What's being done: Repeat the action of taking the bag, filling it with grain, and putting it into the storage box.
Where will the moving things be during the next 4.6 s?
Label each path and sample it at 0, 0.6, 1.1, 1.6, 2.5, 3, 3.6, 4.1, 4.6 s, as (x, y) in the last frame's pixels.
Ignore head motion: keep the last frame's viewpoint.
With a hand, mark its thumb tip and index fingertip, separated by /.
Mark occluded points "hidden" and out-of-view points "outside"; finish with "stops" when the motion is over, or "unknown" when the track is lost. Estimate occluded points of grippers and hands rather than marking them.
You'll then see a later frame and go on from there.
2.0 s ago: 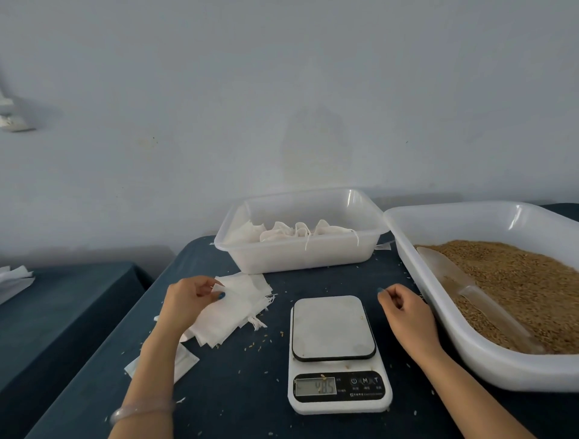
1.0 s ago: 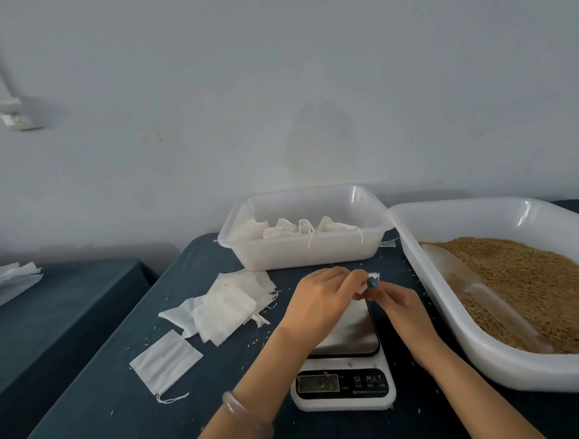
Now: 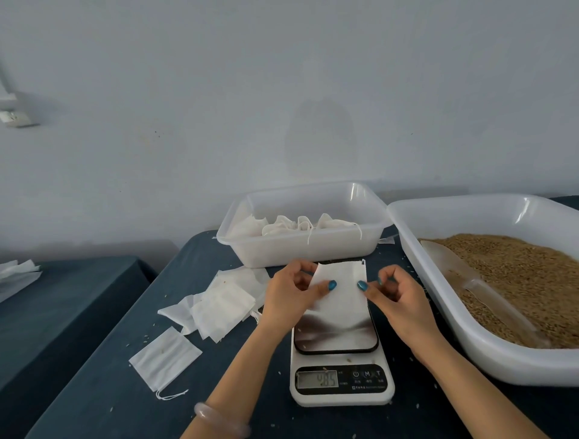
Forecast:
white drawstring bag: (341, 291) (340, 296) (340, 290) (337, 291) (335, 302) (329, 299) (320, 289) stops
left hand: (333, 281)/(320, 272) (333, 278)/(330, 277) (325, 273)/(324, 278) (342, 288)/(338, 280) (346, 324)/(348, 272) (340, 311)/(333, 287) (326, 295)/(319, 277) (326, 294)/(317, 276) (328, 300)/(320, 278)
right hand: (358, 286)/(376, 285) (360, 286)/(356, 283) (345, 301)/(351, 287) (349, 297)/(353, 294) (342, 314)/(351, 303) (336, 311)/(349, 301) (351, 253)/(362, 216) (470, 281)/(483, 275) (445, 268)/(474, 277)

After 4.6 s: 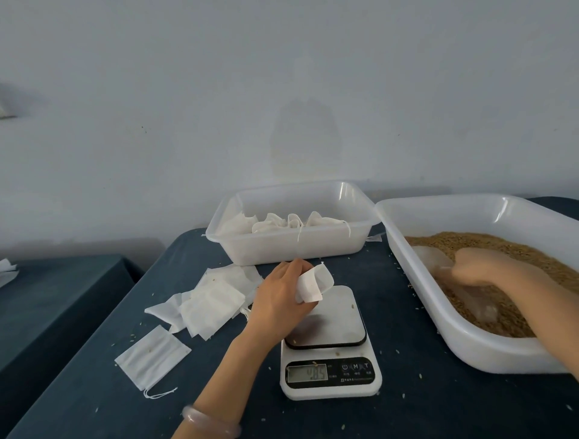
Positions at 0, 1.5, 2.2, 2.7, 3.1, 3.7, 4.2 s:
white drawstring bag: (312, 284) (305, 277) (300, 275) (304, 278) (304, 282) (302, 281) (302, 278)
clear plastic scoop: (451, 277) (440, 243) (371, 242) (367, 250) (359, 247) (352, 242) (351, 235)
left hand: (318, 296)/(309, 275) (316, 286)/(306, 268) (311, 283)/(299, 270) (313, 285)/(301, 267) (317, 286)/(304, 263) stops
right hand: (429, 265)/(456, 273) (428, 243)/(436, 256) (391, 241)/(379, 231) (390, 242)/(370, 232) (380, 237)/(359, 230) (370, 230)/(352, 223) (371, 221)/(352, 214)

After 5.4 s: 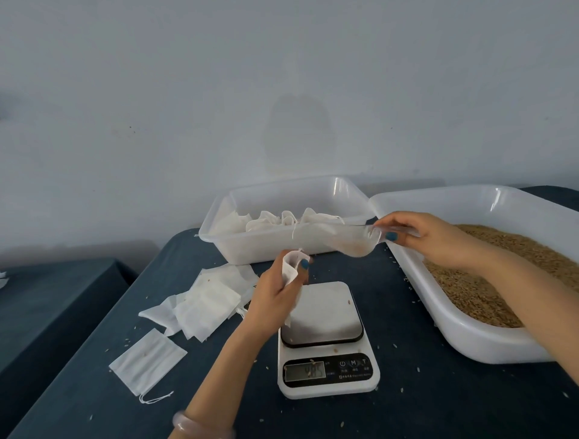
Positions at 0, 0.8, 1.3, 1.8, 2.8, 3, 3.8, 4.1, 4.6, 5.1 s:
white drawstring bag: (292, 276) (310, 296) (306, 297) (306, 299) (298, 254) (294, 203) (266, 220) (263, 221) (263, 221) hidden
white drawstring bag: (207, 310) (207, 310) (207, 310) (207, 310) (207, 310) (207, 310) (207, 310) (207, 310) (218, 304) (296, 283)
clear plastic scoop: (365, 239) (448, 270) stops
left hand: (306, 258)/(311, 263) (305, 272)/(313, 268) (293, 264)/(294, 257) (286, 265)/(285, 261) (295, 226)/(299, 230) (284, 173)/(288, 180) (268, 204)/(273, 210) (222, 262)/(226, 263) (220, 287)/(214, 294) (299, 257)/(280, 274)
right hand: (382, 234)/(368, 229) (451, 271)/(463, 267) (443, 268)/(467, 274) (437, 250)/(463, 259) (358, 265)/(351, 275) (351, 272)/(346, 280) (350, 273)/(345, 282) (350, 273)/(345, 281) (352, 273)/(348, 281) (340, 271)/(336, 269)

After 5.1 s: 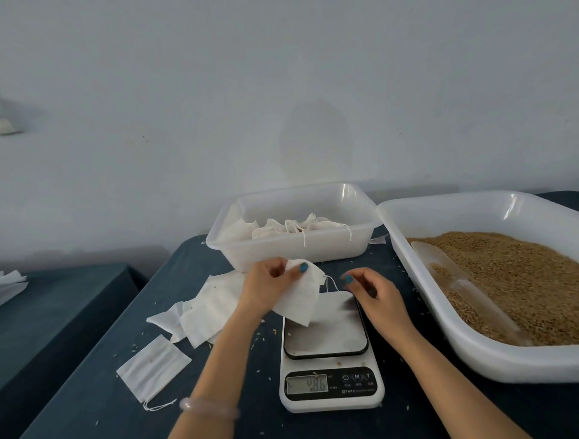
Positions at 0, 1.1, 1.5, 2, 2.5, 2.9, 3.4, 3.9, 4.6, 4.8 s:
white drawstring bag: (299, 292) (311, 301) (321, 293) (323, 284) (312, 292) (310, 298) (303, 296) (296, 291) stops
clear plastic scoop: (460, 282) (460, 282) (460, 282) (460, 282) (460, 282) (460, 282) (460, 282) (460, 282) (456, 282) (444, 271)
left hand: (303, 266)/(284, 283) (316, 274)/(308, 303) (331, 292)/(328, 277) (305, 281)/(307, 277) (326, 310)/(316, 267) (315, 310)/(314, 283) (311, 303)/(302, 289) (301, 299)/(295, 287) stops
right hand: (346, 280)/(341, 278) (320, 303)/(322, 284) (326, 296)/(337, 290) (339, 285)/(347, 280) (324, 306)/(320, 298) (316, 319)/(322, 311) (318, 314)/(316, 306) (319, 294)/(316, 279) (464, 291)/(475, 286) (442, 270)/(456, 272)

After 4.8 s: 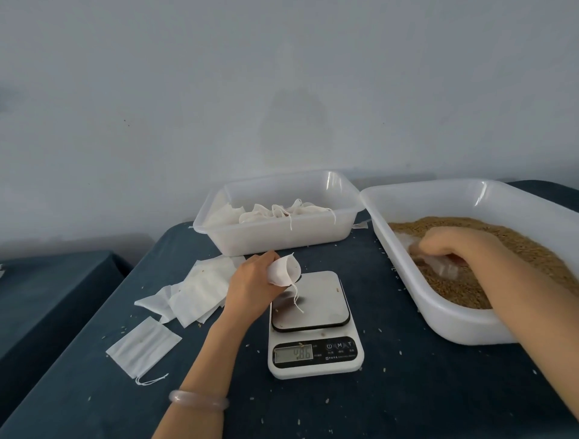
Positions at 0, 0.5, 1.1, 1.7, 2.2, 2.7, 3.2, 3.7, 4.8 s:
white drawstring bag: (283, 272) (283, 272) (284, 270) (278, 260) (276, 259) (286, 264) (286, 263) (283, 261) (295, 289)
clear plastic scoop: (420, 251) (414, 234) (407, 236) (382, 196) (342, 233) (333, 229) (325, 217) (332, 216) (424, 238)
left hand: (287, 282)/(279, 269) (286, 283)/(280, 269) (289, 282)/(283, 268) (291, 267)/(279, 261) (288, 265)/(276, 262) (298, 273)/(285, 256) (301, 269)/(289, 258) (293, 264)/(290, 261) (269, 240)/(287, 245)
right hand: (418, 250)/(431, 252) (432, 255)/(430, 244) (403, 240)/(404, 245) (396, 203)/(397, 213) (359, 225)/(351, 218) (350, 214)/(338, 205) (338, 201)/(329, 190) (350, 202)/(340, 194) (424, 249)/(431, 243)

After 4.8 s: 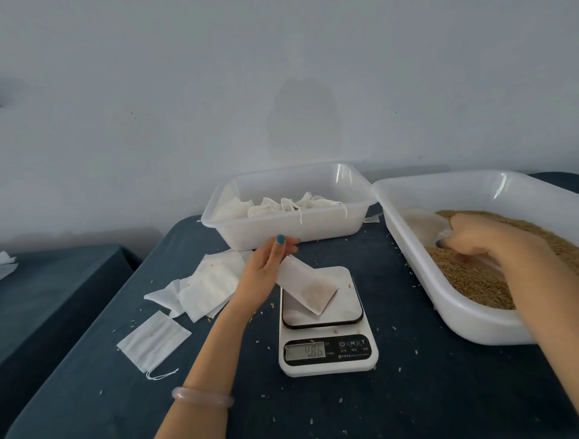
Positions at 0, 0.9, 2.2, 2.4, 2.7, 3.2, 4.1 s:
white drawstring bag: (306, 285) (305, 285) (260, 170) (262, 196) (269, 206) stops
white drawstring bag: (154, 342) (154, 342) (154, 342) (154, 342) (154, 342) (154, 342) (167, 344)
clear plastic scoop: (441, 233) (440, 253) stops
left hand: (279, 235)/(298, 240) (260, 236)/(264, 235) (236, 168)/(247, 155) (249, 189)/(261, 178) (258, 203)/(249, 218) (207, 262)/(210, 265) (175, 332)/(169, 328)
right hand: (441, 245)/(448, 238) (413, 213)/(419, 219) (355, 267)/(363, 272) (353, 270)/(359, 272) stops

